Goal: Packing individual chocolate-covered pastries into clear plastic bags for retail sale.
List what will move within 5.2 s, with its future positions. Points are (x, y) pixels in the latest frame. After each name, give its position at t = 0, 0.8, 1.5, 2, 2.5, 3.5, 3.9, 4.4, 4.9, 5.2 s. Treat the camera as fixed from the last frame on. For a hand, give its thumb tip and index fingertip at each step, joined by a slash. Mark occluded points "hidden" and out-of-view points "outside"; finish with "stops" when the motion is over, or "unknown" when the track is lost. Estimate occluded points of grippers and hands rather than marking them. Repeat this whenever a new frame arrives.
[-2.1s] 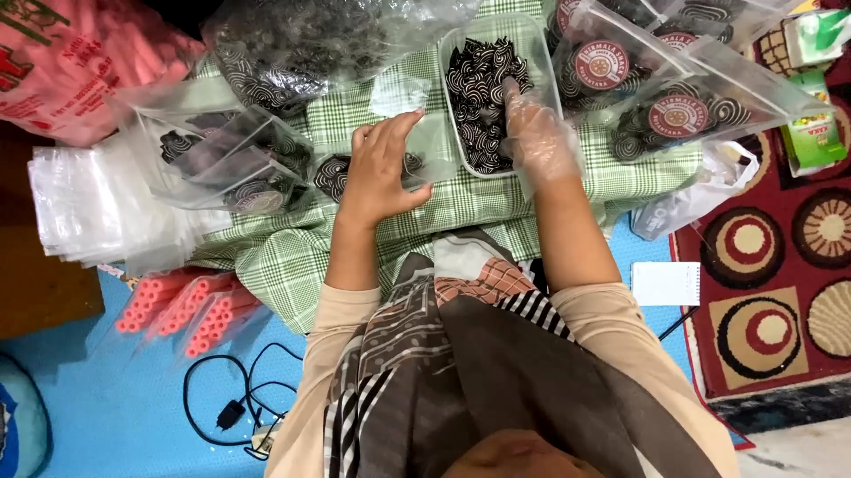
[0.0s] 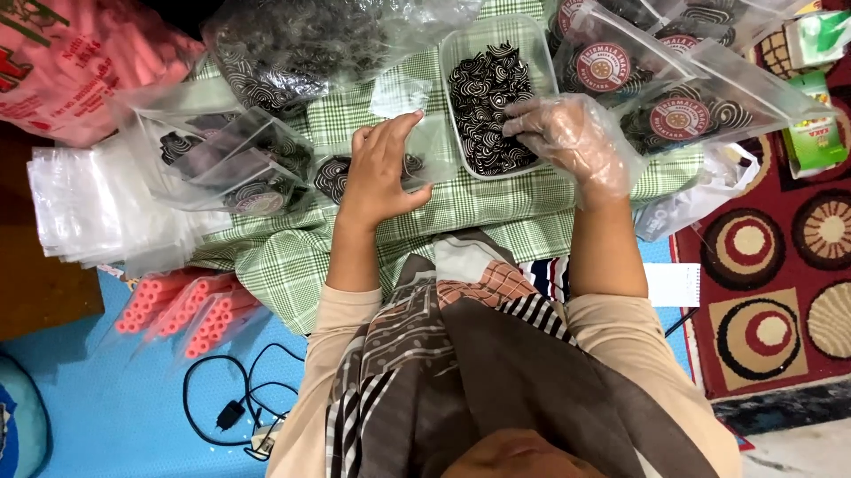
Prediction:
dark spiral pastry: hidden (516, 131) (422, 163) (422, 165) (420, 164) (418, 168) stops
dark spiral pastry: hidden hidden hidden (490, 102) (514, 122) (443, 153) stops
dark spiral pastry: hidden hidden hidden hidden hidden hidden hidden hidden (520, 111) (479, 132)
right hand: (524, 142)/(512, 133) (507, 129)/(503, 128) (507, 93)/(469, 81) (497, 111)/(484, 104) (508, 135)/(511, 116) (456, 152)/(455, 151) (501, 85)/(482, 67) (495, 85)/(478, 88) (522, 114)/(523, 107) (498, 125)/(501, 116)

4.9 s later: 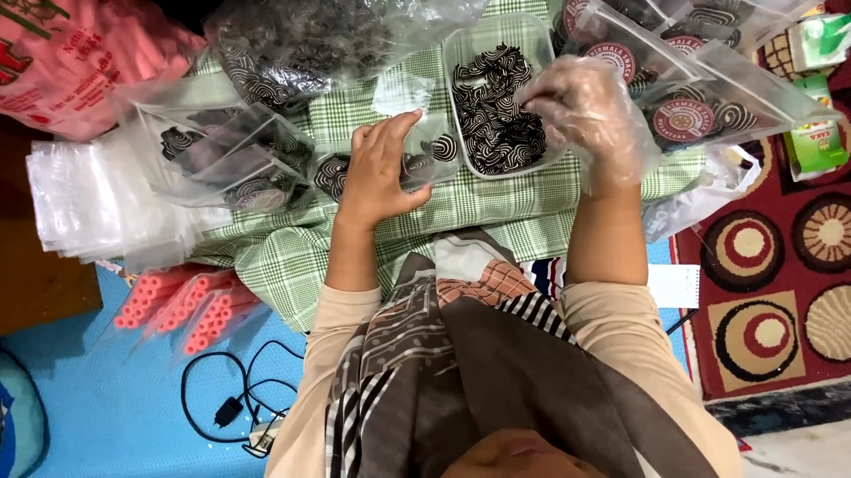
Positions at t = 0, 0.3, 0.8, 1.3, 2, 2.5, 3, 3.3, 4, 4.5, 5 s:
dark spiral pastry: (523, 108) (482, 129) (425, 151) hidden hidden hidden hidden hidden hidden hidden hidden
dark spiral pastry: hidden hidden hidden (498, 107) (511, 110) (444, 147) hidden hidden hidden hidden hidden
right hand: (525, 110)/(526, 104) (500, 122)/(503, 113) (502, 85)/(492, 84) (523, 119)/(495, 105) (518, 110)/(517, 101) (453, 147)/(453, 140) (530, 127)/(490, 114) (527, 80)/(483, 69) (489, 123)/(487, 110) (544, 145)/(522, 137) (503, 130)/(503, 121)

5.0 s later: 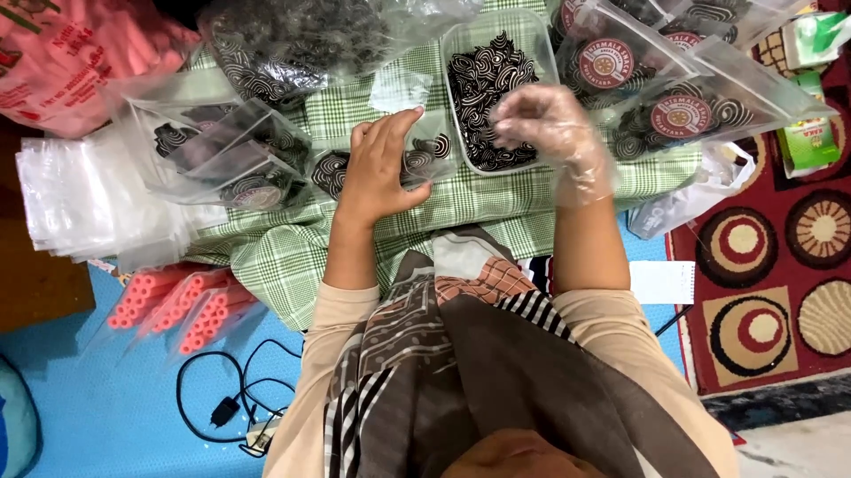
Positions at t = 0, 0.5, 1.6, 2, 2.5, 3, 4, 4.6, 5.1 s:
clear plastic pouch with spiral pastries: (383, 159) (385, 160) (382, 160) (384, 131) (341, 144) (379, 158) stops
left hand: (429, 180)/(419, 110) (430, 182)/(420, 111) (428, 181)/(418, 109) (402, 157)/(363, 94) (341, 162)/(268, 89) (421, 179)/(408, 104) (425, 181)/(419, 108) stops
right hand: (500, 127)/(500, 118) (532, 134)/(523, 129) (459, 144)/(463, 134) (488, 116)/(484, 105) (513, 158)/(484, 82) (503, 135)/(489, 94) (508, 129)/(520, 114) (478, 85)/(462, 75) (522, 140)/(501, 125)

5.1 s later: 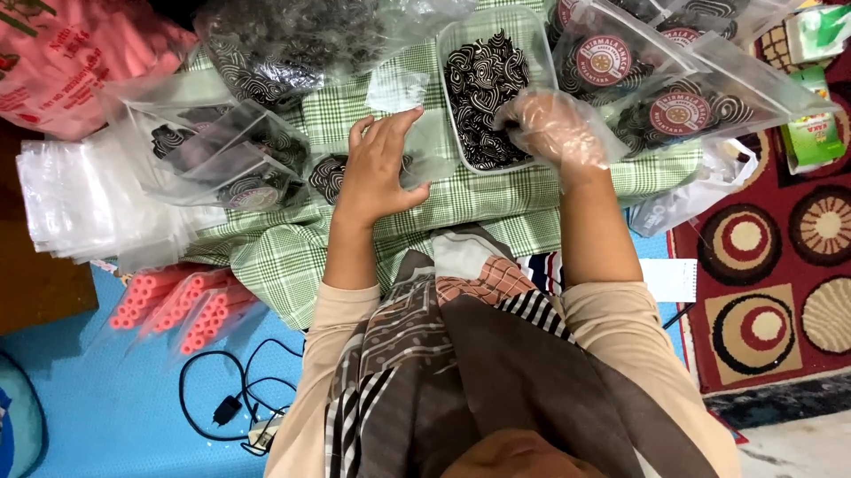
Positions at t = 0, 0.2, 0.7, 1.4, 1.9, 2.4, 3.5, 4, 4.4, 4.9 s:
dark spiral pastry: (509, 122) (520, 117) (460, 142) (424, 157) (424, 157) (424, 158) hidden hidden hidden hidden
dark spiral pastry: hidden hidden hidden hidden (509, 119) (467, 141) hidden hidden hidden hidden
dark spiral pastry: hidden hidden hidden hidden hidden hidden hidden hidden (519, 131) (509, 114)
right hand: (522, 137)/(501, 123) (525, 132)/(512, 123) (477, 137)/(478, 124) (489, 97)/(454, 73) (508, 116)/(498, 111) (478, 137)/(482, 126) (467, 65)/(472, 95) (506, 148)/(494, 136) (518, 145)/(506, 137) (520, 122)/(505, 99)

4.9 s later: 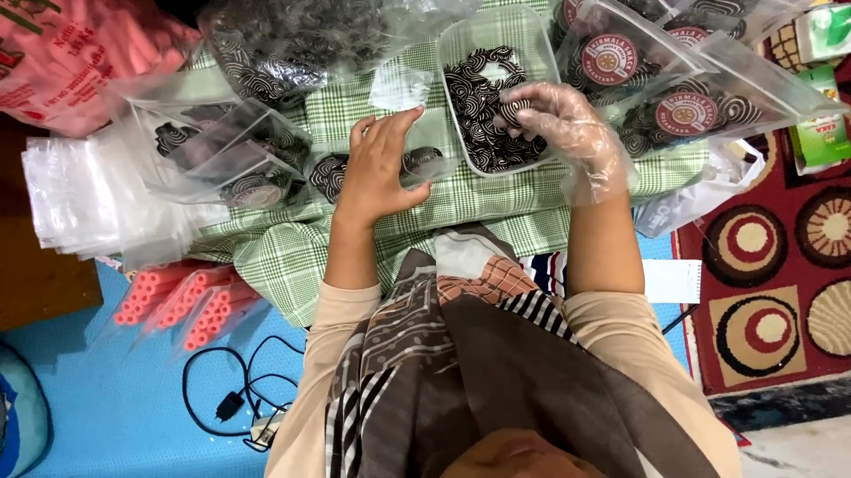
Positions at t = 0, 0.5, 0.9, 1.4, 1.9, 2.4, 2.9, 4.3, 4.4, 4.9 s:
dark spiral pastry: (513, 113) (486, 130) (427, 155) hidden hidden hidden hidden hidden hidden hidden
dark spiral pastry: hidden hidden hidden hidden hidden hidden hidden (484, 131) (492, 125) (427, 151)
right hand: (524, 121)/(509, 98) (496, 133)/(499, 116) (462, 135)/(464, 135) (485, 158)/(461, 104) (523, 116)/(518, 109) (532, 96)/(522, 71) (541, 121)/(523, 106) (478, 138)/(484, 126) (486, 130)/(482, 120) (466, 142)/(464, 115)

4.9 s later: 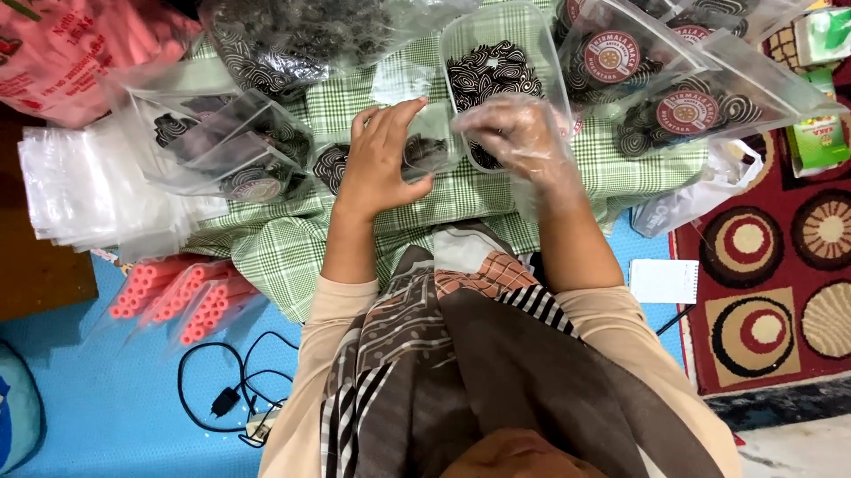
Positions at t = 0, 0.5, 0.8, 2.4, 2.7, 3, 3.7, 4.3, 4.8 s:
clear plastic pouch with spiral pastries: (386, 151) (351, 134) (355, 143) (391, 140) stops
dark spiral pastry: hidden hidden hidden hidden hidden hidden (506, 68) (477, 103) (445, 138)
left hand: (430, 176)/(421, 100) (368, 157)/(289, 88) (339, 162)/(275, 82) (436, 170)/(423, 92) (433, 170)/(420, 93) (434, 171)/(419, 93) (433, 170)/(415, 94) stops
right hand: (468, 137)/(466, 110) (513, 155)/(509, 134) (505, 124)/(502, 116) (497, 155)/(464, 93) (497, 112)/(477, 97) (519, 66)/(496, 40) (523, 89)/(501, 63) (467, 118)/(481, 110) (505, 54)/(497, 56)

